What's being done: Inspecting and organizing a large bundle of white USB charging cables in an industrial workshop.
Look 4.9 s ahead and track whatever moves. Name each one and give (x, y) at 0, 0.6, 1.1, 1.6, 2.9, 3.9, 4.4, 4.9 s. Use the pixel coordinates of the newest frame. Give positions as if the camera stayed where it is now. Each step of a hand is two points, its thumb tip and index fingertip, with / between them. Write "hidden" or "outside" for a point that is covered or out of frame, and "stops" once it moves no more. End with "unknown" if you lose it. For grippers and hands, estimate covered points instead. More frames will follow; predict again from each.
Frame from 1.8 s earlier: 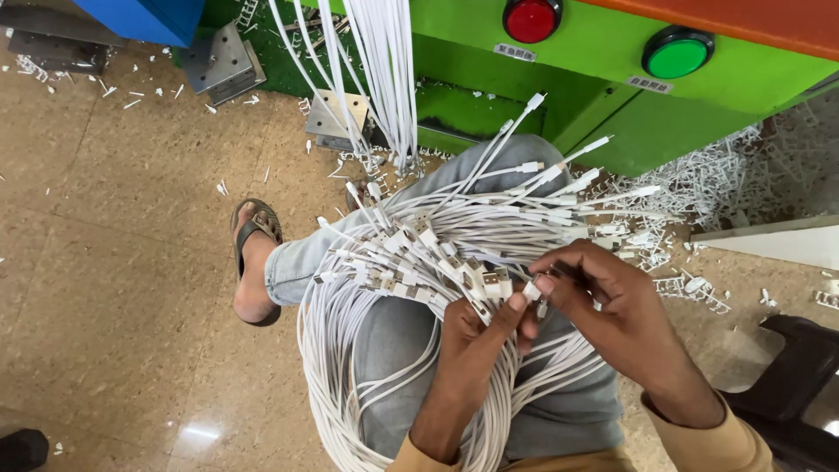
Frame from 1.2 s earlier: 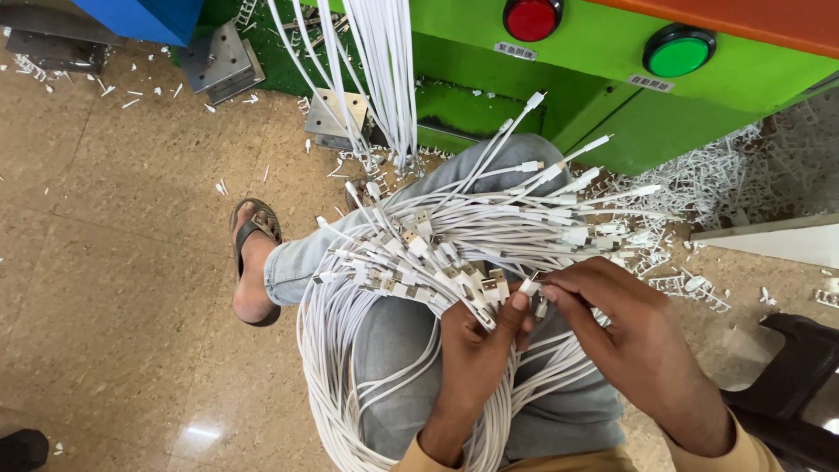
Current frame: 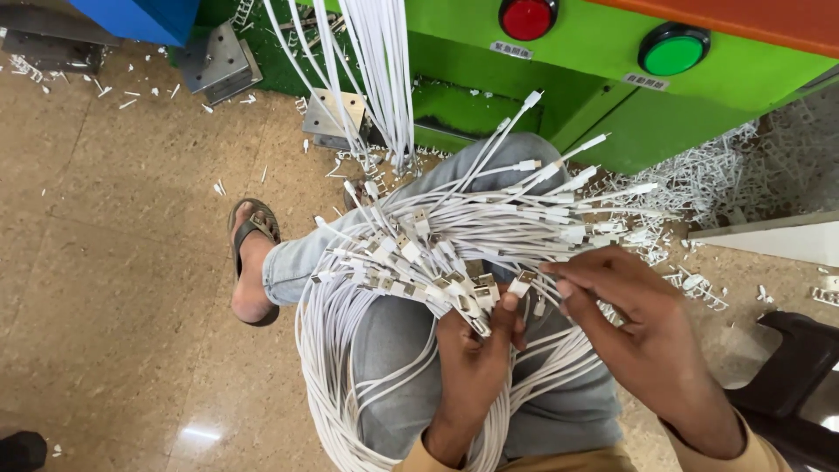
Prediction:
thin metal trimming blade: (543, 275) (539, 284) (545, 285) (550, 297) (551, 294) (546, 293) (547, 291) (532, 287)
right hand: (564, 294)/(551, 263) (551, 304)/(548, 292) (559, 303)/(554, 293) (571, 309)/(563, 301) (571, 305)/(563, 293) (561, 321)/(552, 320) (549, 312)/(553, 284) (537, 292)/(539, 278)

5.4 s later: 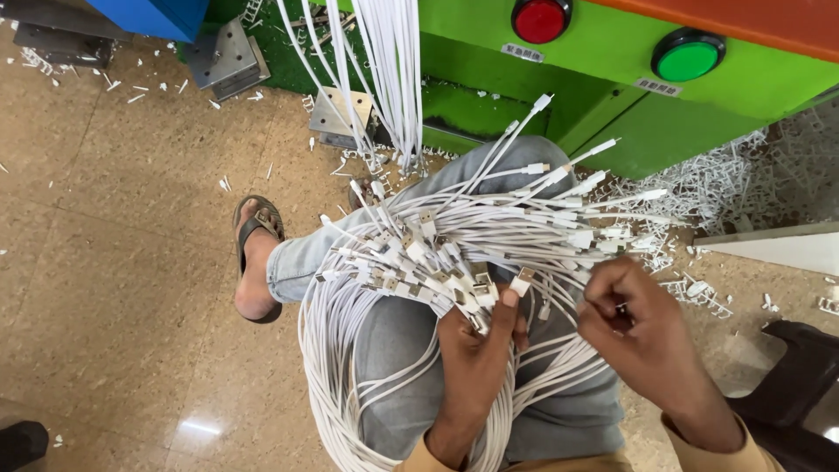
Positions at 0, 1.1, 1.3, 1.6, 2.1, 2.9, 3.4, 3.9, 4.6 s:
thin metal trimming blade: hidden (541, 290) (538, 291) (537, 291) (571, 285) (560, 285) (556, 283) (559, 300) (573, 314)
left hand: (510, 297)/(518, 306) (530, 309)/(518, 297) (525, 308)/(515, 297) (527, 311)/(515, 296) (536, 313)/(524, 302) (534, 311)/(521, 286) (538, 315)/(524, 304) (539, 315)/(525, 306) (548, 317)/(537, 303)
right hand: (587, 317)/(596, 308) (547, 304)/(543, 287) (549, 307)/(541, 282) (554, 310)/(543, 286) (600, 307)/(585, 277) (581, 298)/(571, 283) (574, 293)/(556, 266) (564, 310)/(562, 291) (567, 290)/(558, 294)

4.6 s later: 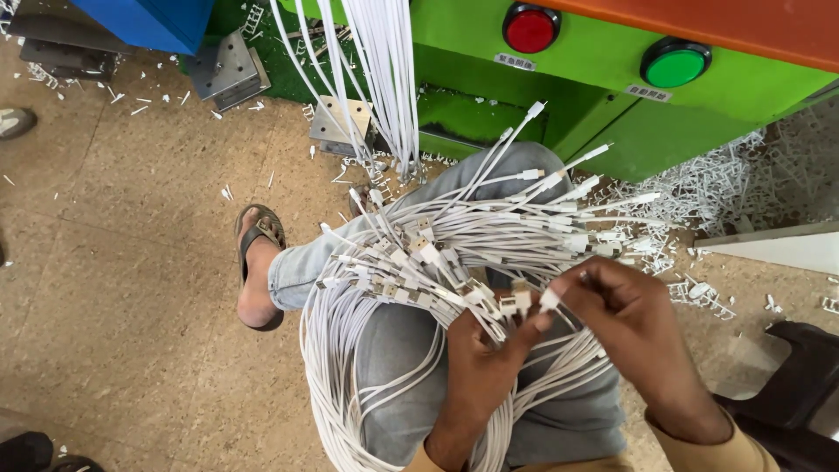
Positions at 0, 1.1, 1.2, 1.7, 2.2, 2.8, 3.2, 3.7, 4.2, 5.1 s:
thin metal trimming blade: (569, 316) hidden hidden (533, 305) (531, 301) (532, 295) (531, 295) (531, 296) (531, 296) hidden
left hand: (544, 319)/(533, 305) (543, 324)/(538, 309) (543, 325)/(537, 312) (519, 309)/(520, 299) (522, 308)/(525, 298) (525, 308)/(527, 295) (523, 306)/(521, 297) (533, 310)/(528, 301) (522, 306)/(524, 295) (538, 315)/(534, 306)
right hand: (562, 292)/(554, 296) (548, 286)/(537, 291) (550, 283)/(542, 285) (546, 314)/(536, 281) (543, 316)/(531, 287) (542, 308)/(530, 281) (551, 307)/(541, 279) (556, 292)/(549, 271) (545, 314)/(532, 282) (540, 299)/(532, 273)

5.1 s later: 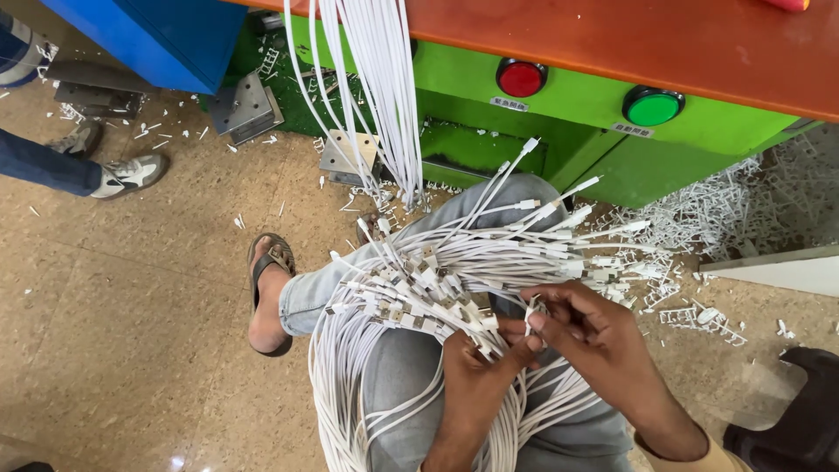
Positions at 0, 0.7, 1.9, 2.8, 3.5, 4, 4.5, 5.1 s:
left hand: (535, 339)/(531, 330) (512, 329)/(515, 301) (514, 332)/(516, 325) (519, 332)/(520, 326) (506, 330)/(514, 321) stops
right hand: (537, 323)/(528, 298) (608, 333)/(616, 311) (539, 338)/(530, 315) (536, 330)/(528, 311) (532, 335)/(521, 310) (535, 332)/(527, 312) stops

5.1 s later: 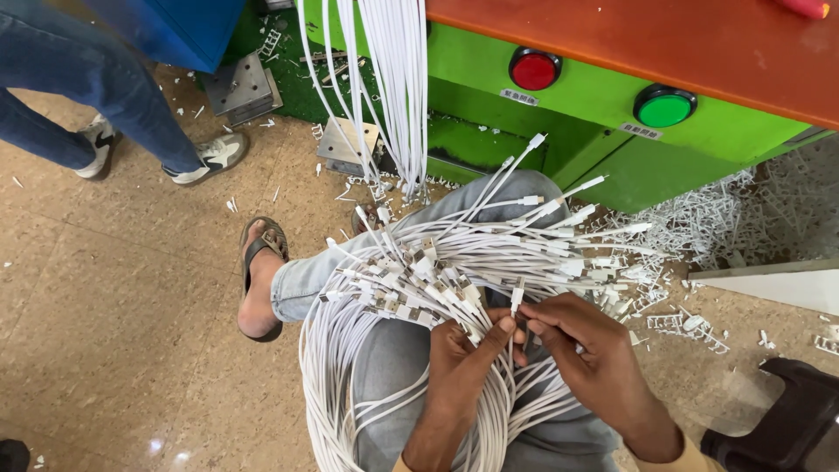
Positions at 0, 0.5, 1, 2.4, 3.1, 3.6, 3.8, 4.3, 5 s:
thin metal trimming blade: (524, 320) (527, 323) (564, 290) (537, 318) (562, 299) (552, 311) (553, 306) (542, 309) (527, 314)
left hand: (509, 321)/(520, 316) (510, 323)/(518, 317) (520, 328)/(528, 323) (518, 325)/(528, 327) (528, 341)/(537, 346) (524, 333)/(538, 344) (535, 341)/(535, 338) (527, 331)/(530, 305) (516, 322)/(513, 315)
right hand: (540, 329)/(524, 304) (543, 340)/(523, 310) (551, 306)/(540, 283) (552, 332)/(541, 308) (584, 310)/(573, 288) (570, 317)/(555, 300) (556, 323)/(546, 301) (612, 319)/(622, 298) (536, 326)/(527, 291)

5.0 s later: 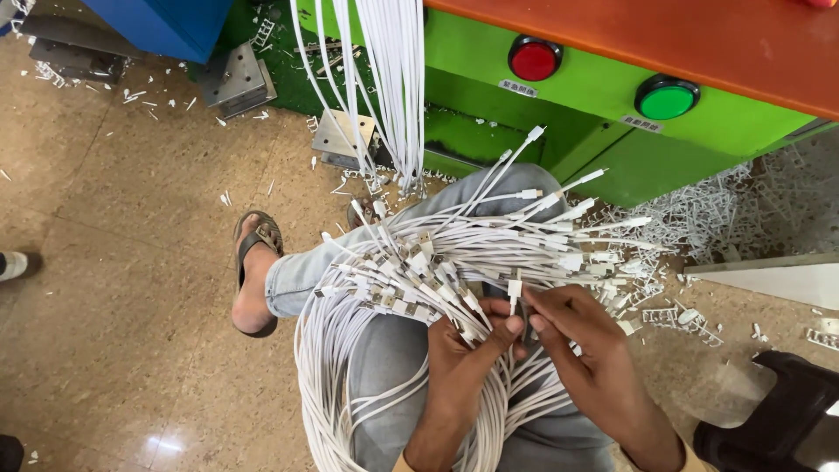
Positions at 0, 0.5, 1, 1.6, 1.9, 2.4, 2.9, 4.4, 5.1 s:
right hand: (536, 324)/(527, 289) (533, 325)/(522, 293) (535, 319)/(519, 295) (540, 317)/(521, 293) (532, 314)/(521, 292) (529, 318)/(518, 302) (532, 324)/(521, 310) (532, 320)/(518, 290) (535, 322)/(522, 294)

